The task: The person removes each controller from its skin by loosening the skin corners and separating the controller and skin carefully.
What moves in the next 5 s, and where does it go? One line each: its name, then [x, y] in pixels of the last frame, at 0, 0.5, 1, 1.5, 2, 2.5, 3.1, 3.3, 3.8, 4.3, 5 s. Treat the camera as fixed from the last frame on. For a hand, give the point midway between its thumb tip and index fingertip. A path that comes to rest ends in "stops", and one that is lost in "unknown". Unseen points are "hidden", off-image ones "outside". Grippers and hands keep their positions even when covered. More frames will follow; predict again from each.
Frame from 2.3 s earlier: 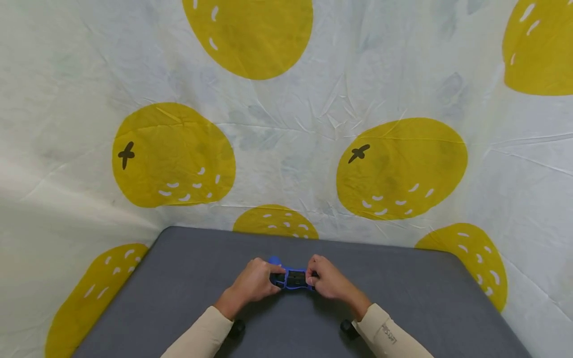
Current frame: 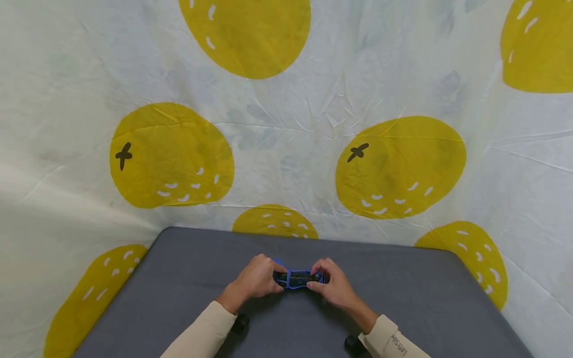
right hand: [315, 283] [317, 289] [321, 287] [322, 286] [323, 285] [326, 283] [333, 284] [331, 277] [315, 284] stops

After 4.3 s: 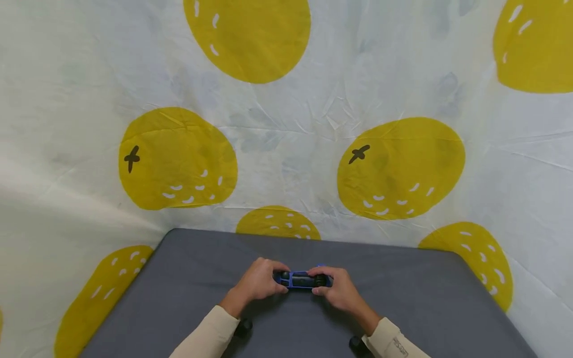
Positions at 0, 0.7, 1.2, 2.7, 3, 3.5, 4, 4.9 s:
left hand: [296, 284] [301, 276] [300, 277] [300, 280] [299, 282] [297, 273] [286, 275] [297, 271]

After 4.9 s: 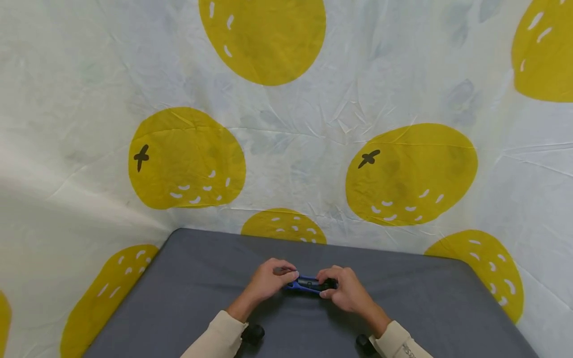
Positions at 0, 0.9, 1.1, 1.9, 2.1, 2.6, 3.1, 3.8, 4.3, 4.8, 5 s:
left hand: [304, 275] [307, 289] [305, 287] [289, 285] [288, 287] [285, 288] [303, 284] stops

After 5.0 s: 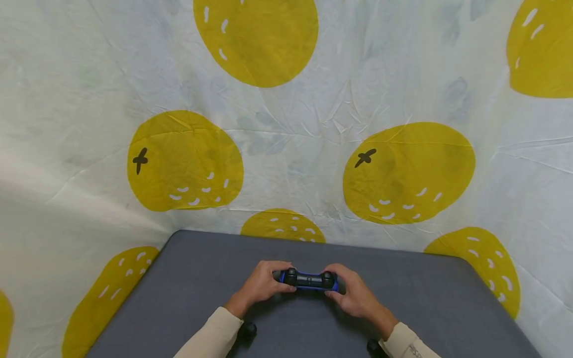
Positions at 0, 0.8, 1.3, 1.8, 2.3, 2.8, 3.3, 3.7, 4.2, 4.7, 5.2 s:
right hand: [330, 286] [331, 284] [331, 283] [331, 279] [330, 278] stops

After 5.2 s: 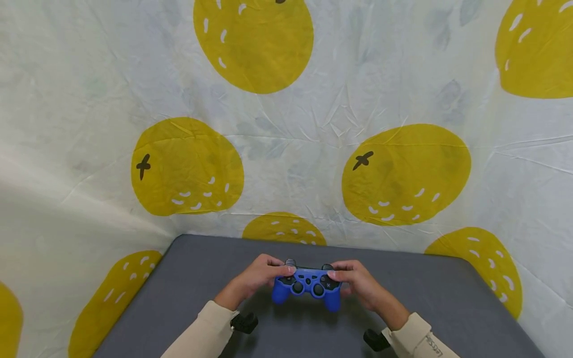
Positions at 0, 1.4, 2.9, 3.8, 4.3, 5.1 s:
black game controller in blue silicone skin: [308, 280] [309, 279] [308, 277] [306, 284] [305, 288] [304, 293]
left hand: [299, 275] [297, 272] [296, 270] [294, 277] [294, 282] [294, 288]
right hand: [330, 274] [331, 278] [330, 277] [328, 283] [327, 289] [326, 295]

